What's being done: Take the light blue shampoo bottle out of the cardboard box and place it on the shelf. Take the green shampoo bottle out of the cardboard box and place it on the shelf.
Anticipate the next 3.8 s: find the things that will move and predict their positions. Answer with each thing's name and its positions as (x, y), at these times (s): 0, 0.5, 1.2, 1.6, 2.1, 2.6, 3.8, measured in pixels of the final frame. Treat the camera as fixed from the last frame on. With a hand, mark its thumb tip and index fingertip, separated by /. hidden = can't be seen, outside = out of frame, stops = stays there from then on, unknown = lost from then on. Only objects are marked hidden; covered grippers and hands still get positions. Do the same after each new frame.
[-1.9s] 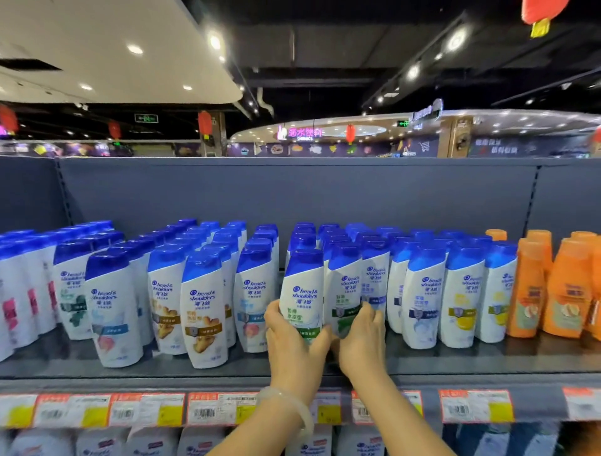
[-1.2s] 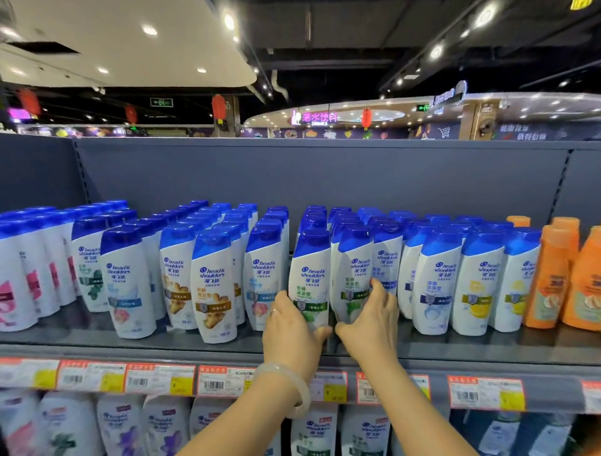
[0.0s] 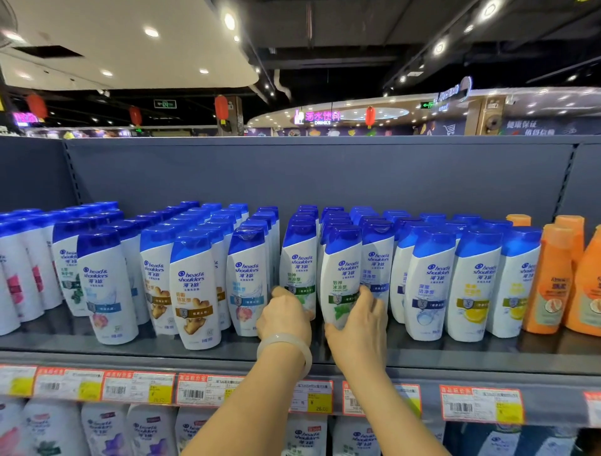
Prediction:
left hand: (309, 309)/(281, 299) (298, 319)/(284, 304) (308, 327)/(298, 333) (311, 337)/(300, 346) outside outside outside
right hand: (329, 317)/(360, 284) (328, 319)/(359, 286) (327, 321)/(360, 286) (331, 345)/(349, 334) outside unknown

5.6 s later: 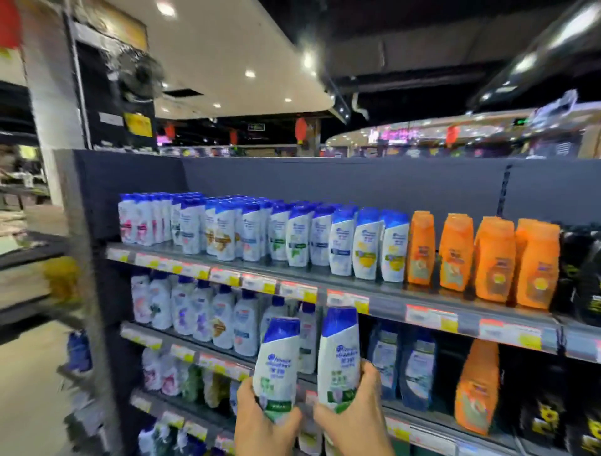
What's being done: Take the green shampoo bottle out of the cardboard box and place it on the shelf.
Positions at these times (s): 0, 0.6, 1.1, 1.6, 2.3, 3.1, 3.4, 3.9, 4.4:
green-label white shampoo bottle: (277, 369) (207, 274) (255, 229) (277, 234) stops
green-label white shampoo bottle: (339, 360) (257, 260) (299, 235) (303, 240) stops
left hand: (298, 404)/(269, 374) (221, 296)/(203, 279) (267, 244)/(253, 233) (288, 248)/(271, 240) (284, 255)/(266, 246) (281, 255)/(265, 247) (282, 254)/(265, 246) (272, 256)/(264, 247) (316, 359)/(322, 340)
right hand: (308, 403)/(348, 356) (230, 281)/(257, 260) (276, 249)/(302, 234) (282, 255)/(307, 241) (281, 264)/(308, 245) (281, 261)/(308, 245) (282, 262)/(307, 247) (280, 263)/(308, 247) (323, 366)/(344, 354)

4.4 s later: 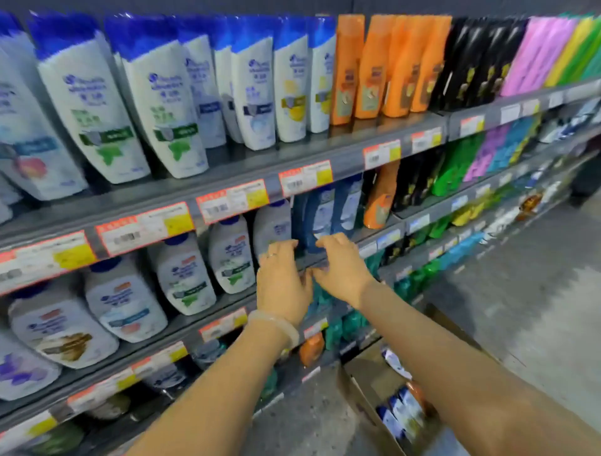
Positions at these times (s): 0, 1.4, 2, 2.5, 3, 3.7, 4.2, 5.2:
light blue label shampoo bottle: hidden (394, 415) (394, 415) (390, 418) (393, 416) (402, 349) (405, 273) (353, 239)
light blue label shampoo bottle: (396, 363) (396, 363) (396, 363) (396, 363) (423, 359) (414, 329) (421, 259) (359, 195)
left hand: (308, 263)/(294, 241) (432, 353)/(420, 351) (416, 400)/(404, 403) (403, 421)/(387, 427) (401, 416)/(382, 419) (418, 346)/(397, 345) (425, 272)/(411, 269) (403, 241)/(388, 244)
right hand: (311, 264)/(316, 237) (489, 328)/(486, 320) (443, 365)/(440, 357) (434, 380)/(432, 357) (421, 373)/(429, 358) (423, 351)/(422, 333) (435, 284)/(432, 260) (402, 262)/(403, 195)

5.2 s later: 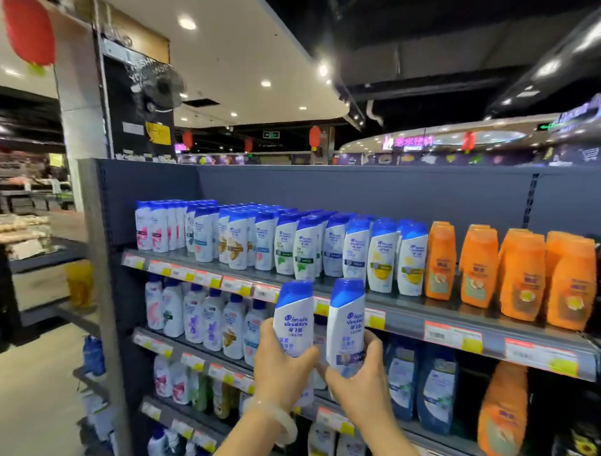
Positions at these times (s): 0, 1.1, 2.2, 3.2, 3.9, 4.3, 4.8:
light blue label shampoo bottle: (294, 327) (277, 265) (279, 254) (351, 247) (353, 256) (332, 252) (331, 254)
light blue label shampoo bottle: (346, 327) (333, 249) (334, 251) (327, 246) (327, 246) hidden hidden
left hand: (317, 348)/(292, 331) (290, 279)/(276, 261) (293, 266)/(279, 252) (368, 258)/(348, 245) (335, 275)/(331, 262) (319, 273)/(317, 262) (315, 277)/(315, 264)
right hand: (316, 366)/(350, 333) (313, 267)/(338, 257) (321, 274)/(343, 270) (351, 278)/(357, 264) (337, 284)/(354, 275) (320, 278)/(338, 271) (321, 282)/(340, 273)

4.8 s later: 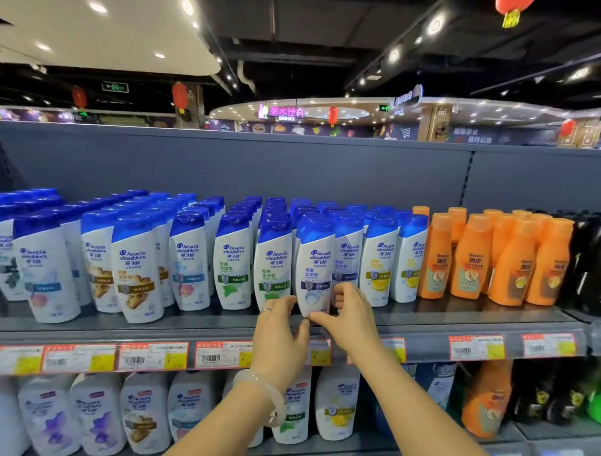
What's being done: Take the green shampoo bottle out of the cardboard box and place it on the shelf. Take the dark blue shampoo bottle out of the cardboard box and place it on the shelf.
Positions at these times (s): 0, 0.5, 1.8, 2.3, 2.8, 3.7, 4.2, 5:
dark green label shampoo bottle: hidden hidden outside outside outside outside outside (424, 436)
left hand: (306, 312)/(298, 291) (356, 448)/(353, 406) outside outside outside outside outside outside
right hand: (307, 313)/(328, 292) (406, 432)/(400, 384) outside unknown

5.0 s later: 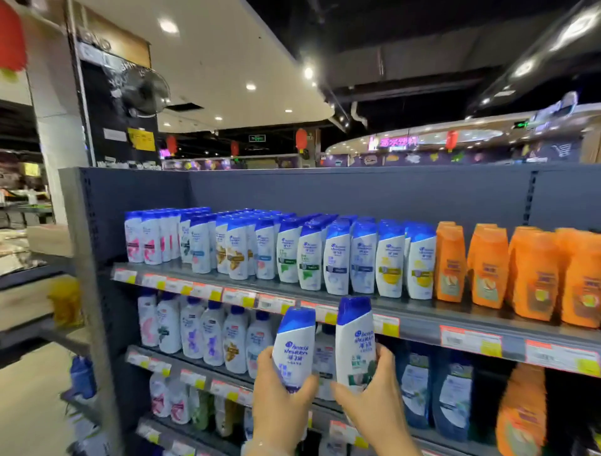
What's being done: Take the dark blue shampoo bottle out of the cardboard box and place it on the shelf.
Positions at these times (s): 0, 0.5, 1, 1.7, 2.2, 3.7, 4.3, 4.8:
blue-label white shampoo bottle: (294, 351) (239, 319) (243, 292) (341, 278) (369, 254) (350, 258) hidden hidden
dark green label shampoo bottle: (355, 345) (291, 322) (293, 292) (415, 301) (443, 292) (366, 270) (165, 254) (188, 239)
left hand: (316, 374)/(291, 351) (255, 338)/(236, 321) (261, 307)/(242, 292) (357, 301)/(342, 284) (386, 263)/(360, 250) (333, 285)/(321, 272) (143, 274)/(143, 256) (152, 270)/(155, 254)
right hand: (330, 383)/(362, 347) (259, 358)/(299, 321) (267, 317)/(302, 292) (362, 319)/(403, 321) (413, 316)/(452, 297) (340, 292)/(369, 270) (142, 272)/(166, 254) (166, 251)/(188, 242)

